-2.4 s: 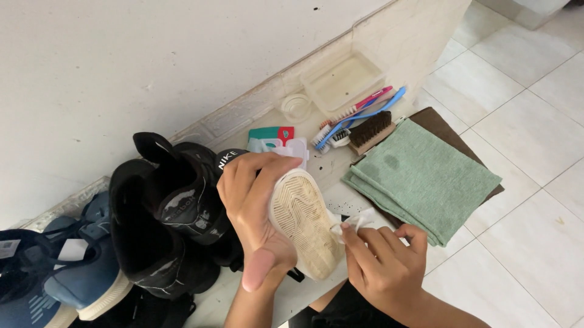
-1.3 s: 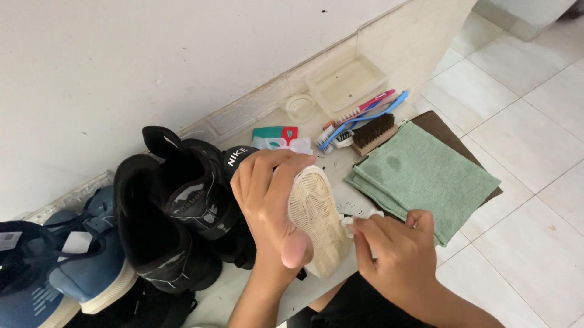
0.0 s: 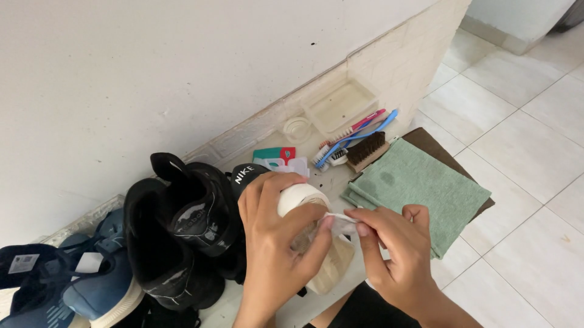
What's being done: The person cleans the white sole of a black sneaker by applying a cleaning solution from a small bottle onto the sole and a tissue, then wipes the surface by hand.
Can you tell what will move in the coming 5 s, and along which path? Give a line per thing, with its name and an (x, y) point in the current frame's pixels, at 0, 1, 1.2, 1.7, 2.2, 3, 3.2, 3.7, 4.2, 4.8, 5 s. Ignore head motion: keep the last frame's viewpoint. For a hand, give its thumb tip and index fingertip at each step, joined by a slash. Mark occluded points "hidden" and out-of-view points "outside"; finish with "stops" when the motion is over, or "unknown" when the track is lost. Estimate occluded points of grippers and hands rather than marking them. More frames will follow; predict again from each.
black sneaker with white sole: (310, 237) (311, 235) (311, 234) (301, 222) (301, 217) (306, 213) (307, 213) (311, 211) (310, 211) stops
white tissue: (340, 223) (337, 215) (338, 211) (369, 237) (339, 272) (340, 267) (337, 265) (343, 268) (341, 265) stops
small pink and red bottle: hidden (368, 220) (363, 218) hidden hidden (409, 293) (404, 279) (406, 278) (407, 278) (410, 279) (412, 280)
left hand: (328, 215)/(326, 216) (340, 216)/(333, 214) (336, 216)/(338, 211) (311, 192)/(314, 180) (296, 173)/(298, 166) (310, 176)/(309, 166) (314, 179)/(314, 173) (305, 175)/(308, 169) (308, 175)/(310, 169) (306, 170)/(309, 166) (305, 171)/(311, 166)
right hand: (362, 222)/(346, 218) (350, 210)/(337, 208) (351, 215)/(331, 209) (375, 231)/(371, 235) (344, 264)/(344, 266) (347, 260)/(351, 275) (343, 260)/(353, 277) (349, 260)/(354, 273) (347, 259)/(357, 276) (351, 258)/(363, 277) (348, 255)/(359, 276)

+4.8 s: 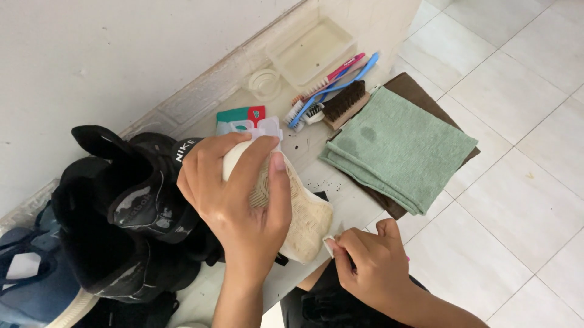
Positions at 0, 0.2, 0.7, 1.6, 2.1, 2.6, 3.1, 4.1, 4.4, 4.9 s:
white tissue: (328, 243) (325, 242) (336, 237) (334, 235) (317, 258) (319, 250) (327, 252) (322, 254) (317, 259) (316, 260)
small pink and red bottle: (401, 255) (402, 256) (405, 255) (411, 254) (403, 261) (396, 267) hidden hidden hidden hidden
right hand: (336, 237)/(351, 256) (333, 234)/(346, 255) (340, 230)/(355, 248) (340, 228)/(352, 244) (321, 251)/(339, 270) (327, 246)/(339, 264) (331, 246)/(347, 264) (326, 248)/(341, 264) (322, 251)/(337, 268) (322, 251)/(334, 269)

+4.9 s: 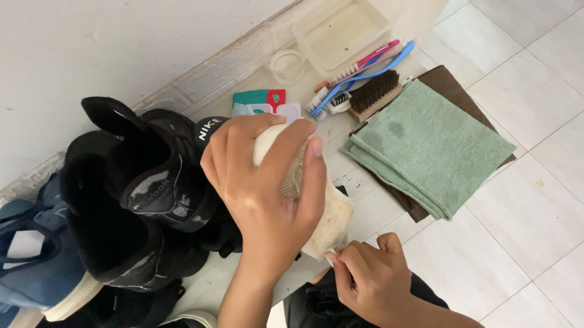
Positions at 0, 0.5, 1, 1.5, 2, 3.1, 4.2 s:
white tissue: (330, 257) (333, 250) (333, 257) (342, 249) (331, 259) (333, 256) (345, 243)
right hand: (338, 249)/(350, 269) (341, 247)/(354, 265) (340, 249)/(351, 268) (346, 244)/(363, 261) (337, 251)/(353, 270) (338, 250)/(355, 267) (348, 239)/(362, 255)

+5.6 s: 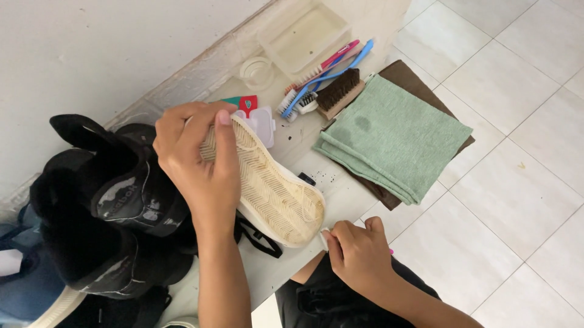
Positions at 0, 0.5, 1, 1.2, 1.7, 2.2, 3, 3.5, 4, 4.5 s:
black sneaker with white sole: (262, 185) (265, 180) (265, 181) (263, 182) (262, 180) (264, 179) (263, 182) (260, 181) (258, 174) (260, 172)
white tissue: (325, 237) (325, 236) (324, 236) (322, 236) (321, 241) (322, 242) (318, 242) (316, 238) (336, 222) (329, 215)
small pink and red bottle: (390, 251) (390, 254) (390, 255) (386, 260) (388, 254) (389, 248) (383, 251) (380, 244) (403, 237) (394, 232)
left hand: (221, 110)/(234, 109) (218, 109)/(233, 107) (221, 110)/(235, 111) (221, 113)/(236, 108) (221, 114)/(232, 110) (222, 112)/(235, 111) (225, 113)/(235, 109) (216, 111)/(230, 108) (206, 99)/(220, 99) (210, 99)/(223, 100)
right hand: (329, 231)/(340, 244) (329, 232)/(338, 244) (329, 232)/(340, 247) (325, 234)/(336, 250) (322, 236)/(337, 246) (325, 235)/(342, 248) (321, 234)/(336, 250) (316, 230)/(333, 245) (341, 216)/(351, 229) (336, 210)/(343, 221)

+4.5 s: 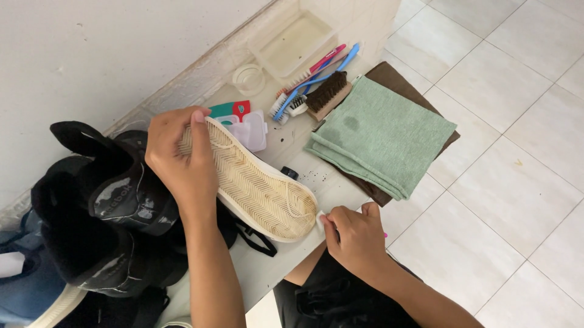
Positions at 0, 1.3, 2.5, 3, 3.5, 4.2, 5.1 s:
small pink and red bottle: (384, 235) (380, 238) (385, 235) (383, 239) (380, 250) (388, 243) (380, 255)
left hand: (196, 112)/(210, 113) (200, 117)/(210, 116) (203, 118)/(213, 120) (202, 118)/(212, 120) (204, 121)/(213, 122) (201, 120)/(211, 121) (206, 120)/(214, 120)
right hand: (326, 215)/(334, 226) (318, 224)/(332, 239) (323, 218)/(332, 232) (321, 222)/(332, 236) (320, 225)/(326, 236) (323, 221)/(334, 234) (319, 226)/(328, 245)

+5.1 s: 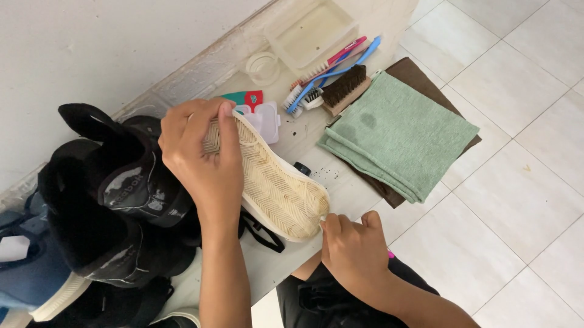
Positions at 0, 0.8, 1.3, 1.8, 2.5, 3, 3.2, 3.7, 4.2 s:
white tissue: (323, 220) (320, 229) (324, 220) (320, 224) (322, 221) (318, 225) (318, 221) (352, 206) (335, 215)
small pink and red bottle: (391, 254) (392, 243) (394, 241) (393, 241) (393, 241) (391, 239) (390, 239) (399, 235) (407, 231)
left hand: (224, 105)/(232, 105) (223, 105)/(234, 108) (223, 103)/(232, 107) (223, 106)/(230, 108) (225, 105)/(234, 110) (225, 107)/(232, 110) (225, 105)/(233, 109) (231, 107)/(231, 110) (238, 107)/(237, 110)
right hand: (328, 221)/(337, 241) (325, 224)/(338, 239) (330, 218)/(337, 229) (328, 220)/(338, 236) (328, 219)/(337, 230) (324, 220)/(336, 235) (325, 220)/(336, 232) (354, 202)/(367, 214) (338, 209)/(353, 223)

